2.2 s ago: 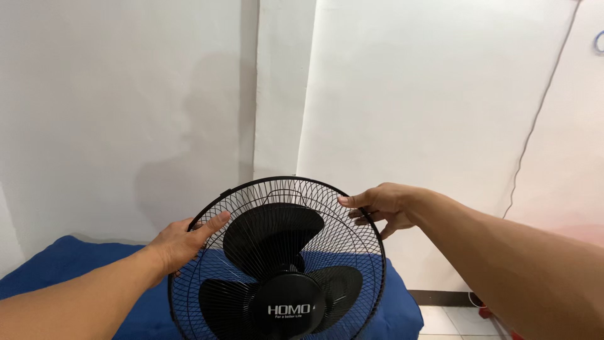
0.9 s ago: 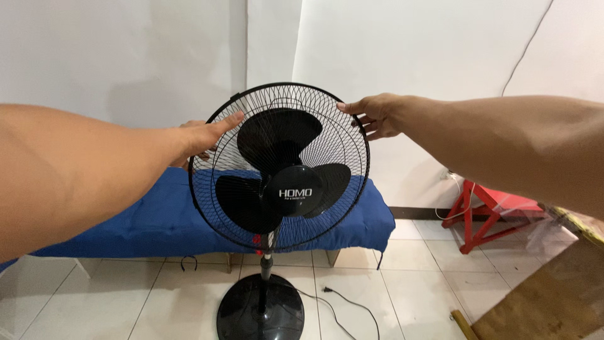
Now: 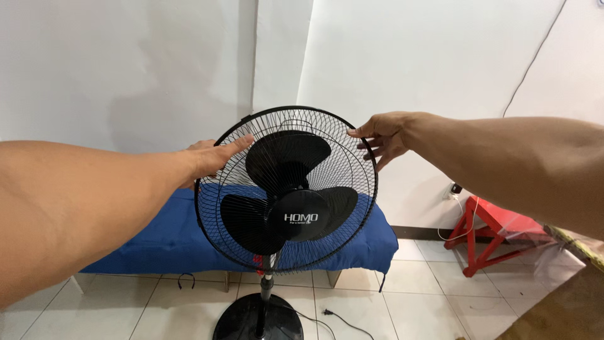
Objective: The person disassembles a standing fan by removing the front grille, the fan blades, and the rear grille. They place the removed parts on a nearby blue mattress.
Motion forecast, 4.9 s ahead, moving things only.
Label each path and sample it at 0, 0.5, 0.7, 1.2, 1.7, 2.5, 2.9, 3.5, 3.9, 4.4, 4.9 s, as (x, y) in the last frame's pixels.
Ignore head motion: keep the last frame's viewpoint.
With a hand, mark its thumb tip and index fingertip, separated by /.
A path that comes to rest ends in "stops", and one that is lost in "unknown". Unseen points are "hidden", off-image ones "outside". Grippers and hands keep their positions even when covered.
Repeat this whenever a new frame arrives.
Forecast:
black standing fan: (279, 210) (282, 206) (282, 204) (280, 210) (279, 210) (279, 208) (282, 209) (291, 204) stops
round black HOMO logo cap: (300, 215) (300, 212) (302, 211) (303, 218) (303, 218) (309, 217) (305, 219) (277, 218) (274, 214) (278, 210) (277, 208)
left hand: (252, 137)/(235, 153) (256, 132)/(253, 114) (260, 124)/(255, 115) (260, 129)/(250, 118) (189, 194)/(205, 214) (200, 193)/(212, 215) (269, 139)/(244, 100) (281, 143)/(277, 118) (280, 137)/(277, 113) (286, 136)/(281, 116) (277, 134)/(268, 108)
right hand: (348, 132)/(354, 140) (335, 129)/(347, 137) (338, 128)/(347, 136) (339, 131)/(349, 139) (345, 130)/(355, 137) (351, 129)/(355, 140) (343, 131)/(352, 138) (371, 224)/(360, 240) (370, 216)/(356, 233) (376, 208)/(357, 231) (372, 203)/(360, 226)

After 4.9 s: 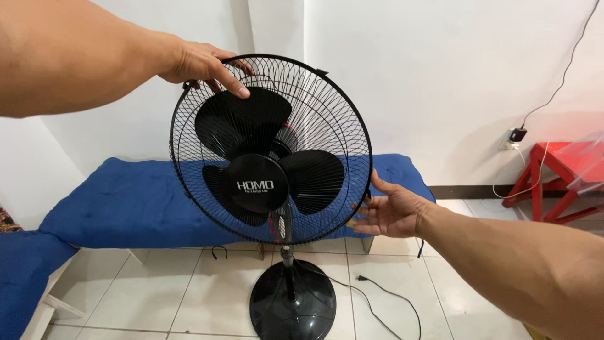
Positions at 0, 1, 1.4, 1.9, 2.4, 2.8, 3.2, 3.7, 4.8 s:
black standing fan: (274, 178) (278, 186) (272, 188) (268, 188) (267, 185) (268, 191) (273, 192) (275, 194) (268, 196)
black wire front grille: (264, 162) (272, 175) (265, 180) (262, 183) (264, 178) (263, 188) (268, 190) (272, 194) (261, 197)
round black HOMO logo cap: (255, 183) (269, 203) (264, 208) (263, 211) (267, 205) (262, 217) (266, 221) (275, 223) (266, 238)
left hand: (239, 99)/(238, 70) (219, 87)/(170, 93) (210, 104)/(160, 133) (204, 111)/(160, 143) (211, 113)/(163, 144) (214, 125)/(160, 147) (218, 133)/(161, 147) (221, 142)/(173, 156) (207, 138)/(178, 170)
right hand: (371, 170)/(357, 198) (382, 148)/(378, 187) (376, 146)/(369, 177) (361, 130)/(365, 136) (354, 71)/(342, 102) (355, 136)/(359, 147) (356, 149)/(370, 144) (359, 116)/(365, 133) (327, 127)/(331, 143)

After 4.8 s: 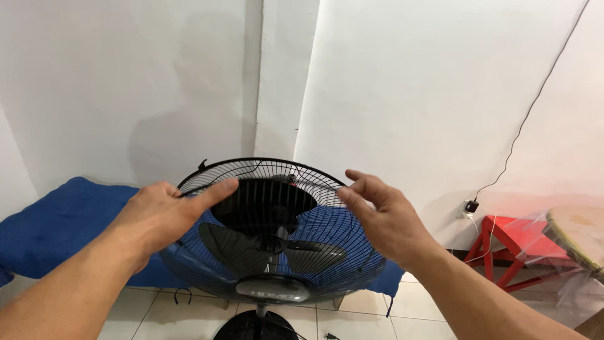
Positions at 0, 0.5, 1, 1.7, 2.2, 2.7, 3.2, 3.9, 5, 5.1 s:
black wire front grille: (271, 247) (212, 261) outside (14, 167) (90, 181) (121, 206) (124, 206) (38, 175) outside outside
round black HOMO logo cap: (272, 289) (231, 293) outside (48, 174) (101, 190) (126, 214) (129, 213) (55, 177) (6, 157) (11, 157)
left hand: (230, 187)/(186, 210) (185, 123)/(151, 139) outside outside (42, 198)/(50, 201) (90, 218)/(77, 239) (91, 224)/(86, 242) outside/(53, 194) outside/(42, 154) outside/(42, 152)
right hand: (340, 191)/(338, 203) (340, 132)/(347, 161) (133, 97)/(140, 126) (162, 179)/(162, 185) (166, 189)/(161, 195) (175, 214)/(172, 223) (176, 220)/(174, 225) (145, 194)/(141, 197) outside/(23, 172) outside/(23, 173)

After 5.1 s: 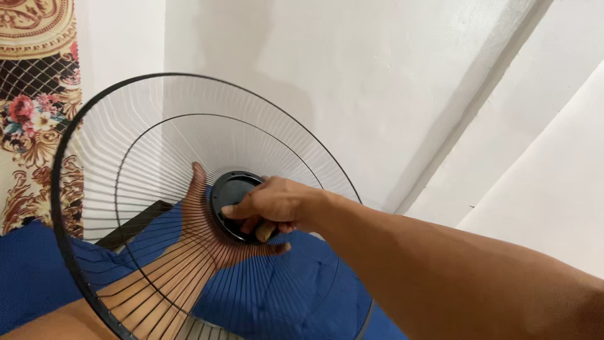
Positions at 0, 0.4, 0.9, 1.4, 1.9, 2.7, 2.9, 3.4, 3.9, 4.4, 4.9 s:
black wire front grille: (222, 206) (233, 217) (250, 199) (216, 182) (254, 208) (255, 215) (263, 230) (277, 248) (286, 262) stops
round black HOMO logo cap: (243, 206) (248, 215) (265, 192) (233, 187) (19, 164) (254, 225) (259, 238) (263, 248) (269, 256) stops
left hand: (182, 168)/(257, 193) (190, 170)/(266, 192) (212, 155)/(287, 173) (180, 157)/(253, 170) (74, 146)/(108, 140) (250, 221)/(247, 203) (246, 240)/(242, 224) (248, 271)/(245, 257) (274, 245)/(270, 231) outside/(463, 334) outside
right hand: (225, 211)/(244, 225) (225, 224)/(253, 238) (265, 159)/(281, 180) (336, 168)/(356, 169) (351, 187)/(344, 196) (333, 233)/(326, 240) (322, 249)/(317, 256) (310, 260)/(310, 273) (303, 225)/(297, 231) (521, 171)/(494, 173) outside

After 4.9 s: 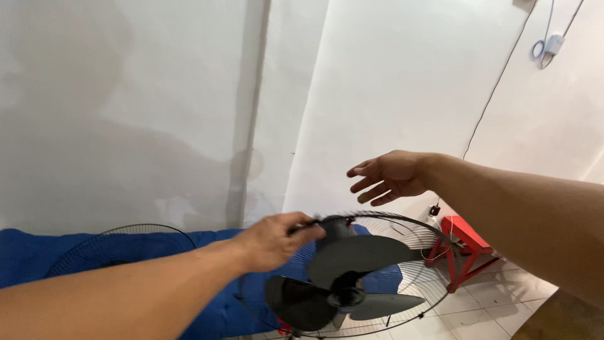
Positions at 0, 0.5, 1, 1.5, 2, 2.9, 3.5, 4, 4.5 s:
black standing fan: (342, 279) (336, 264) (343, 254) (327, 253) (340, 258) (339, 261) (341, 260) (339, 256) (334, 256)
round black blade nut: (349, 297) (338, 273) (342, 261) (334, 260) (354, 259) (354, 262) (354, 261) (353, 259) (349, 258)
left hand: (321, 233)/(311, 234) (296, 176)/(286, 205) (297, 170)/(289, 198) (315, 174)/(308, 159) (364, 207)/(358, 185) (344, 205)/(331, 195) stops
right hand: (358, 169)/(349, 175) (394, 153)/(374, 167) (379, 159)/(373, 162) (381, 163)/(379, 175) (400, 168)/(417, 182) (368, 255)/(343, 274) (354, 259)/(349, 280) (365, 269)/(337, 272) (363, 262)/(357, 273)

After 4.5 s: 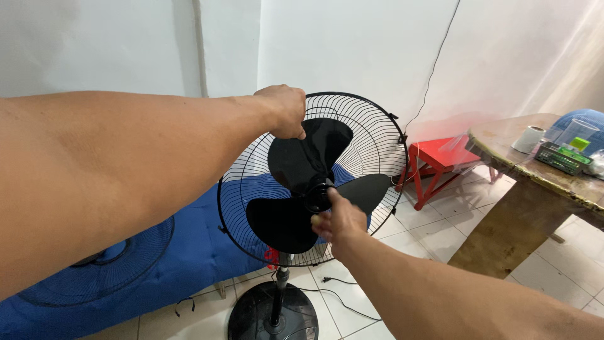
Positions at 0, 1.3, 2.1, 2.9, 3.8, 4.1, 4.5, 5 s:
round black blade nut: (320, 195) (323, 197) (324, 197) (322, 200) (323, 202) (331, 204) (340, 192) (332, 189)
left hand: (303, 138)/(288, 132) (303, 137)/(287, 133) (305, 137)/(289, 133) (302, 141)/(286, 137) (301, 142)/(289, 137) (302, 142)/(292, 133) (302, 143)/(290, 137) (286, 144)/(304, 118)
right hand: (333, 196)/(330, 209) (330, 197)/(326, 209) (334, 197)/(339, 204) (319, 202)/(328, 206) (336, 209)/(315, 211) (341, 197)/(323, 203) (353, 201)/(337, 197) (350, 195)/(330, 194)

